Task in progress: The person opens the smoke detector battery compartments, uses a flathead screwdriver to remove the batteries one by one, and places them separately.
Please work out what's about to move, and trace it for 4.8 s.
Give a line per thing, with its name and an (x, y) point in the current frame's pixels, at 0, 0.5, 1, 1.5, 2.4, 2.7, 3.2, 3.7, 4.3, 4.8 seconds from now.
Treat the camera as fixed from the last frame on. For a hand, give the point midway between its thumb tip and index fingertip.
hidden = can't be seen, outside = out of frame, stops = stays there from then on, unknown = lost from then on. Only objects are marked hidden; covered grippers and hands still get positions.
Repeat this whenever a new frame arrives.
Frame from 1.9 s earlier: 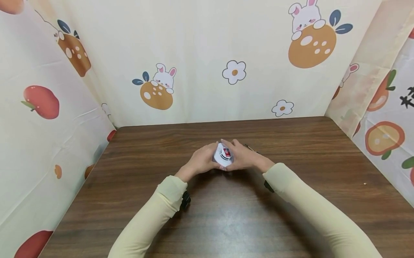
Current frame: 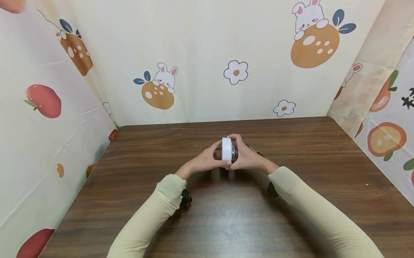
left hand: (227, 151) (227, 150) (225, 153) (226, 154) (219, 155) (219, 157) stops
right hand: (227, 152) (228, 152) (231, 143) (231, 148) (233, 149) (234, 150) (234, 152) (234, 154) (232, 154) (232, 158)

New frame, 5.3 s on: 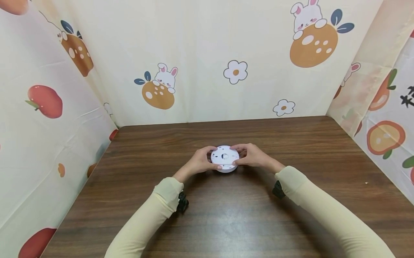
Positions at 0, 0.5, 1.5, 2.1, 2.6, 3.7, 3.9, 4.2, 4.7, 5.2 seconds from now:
white mounting plate cover: (225, 156) (225, 156) (225, 155) (226, 154) (231, 146) (256, 136) (256, 138) stops
right hand: (232, 157) (233, 156) (232, 155) (234, 150) (241, 142) (268, 134) (267, 135) (267, 138) stops

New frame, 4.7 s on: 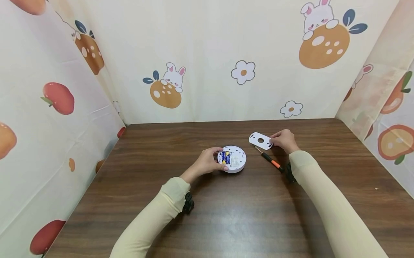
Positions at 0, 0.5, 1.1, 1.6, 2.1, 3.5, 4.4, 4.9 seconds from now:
black and orange screwdriver: (271, 161) (271, 161) (271, 161) (271, 161) (271, 161) (267, 152) (262, 156) (255, 153)
right hand: (272, 141) (272, 141) (271, 141) (271, 140) (268, 144) (267, 155) (258, 161) (254, 159)

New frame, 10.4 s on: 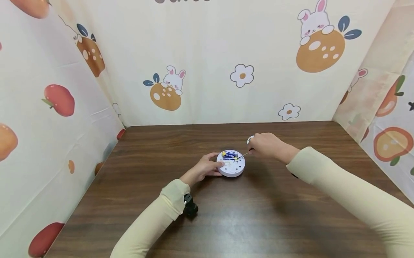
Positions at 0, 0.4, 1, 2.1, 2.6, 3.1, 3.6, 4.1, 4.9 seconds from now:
black and orange screwdriver: (250, 151) (254, 153) (256, 158) (257, 158) (266, 157) (267, 157) (267, 158) (257, 155) hidden
right hand: (252, 154) (253, 156) (254, 160) (256, 160) (264, 159) (266, 159) (266, 161) (257, 154) (234, 159)

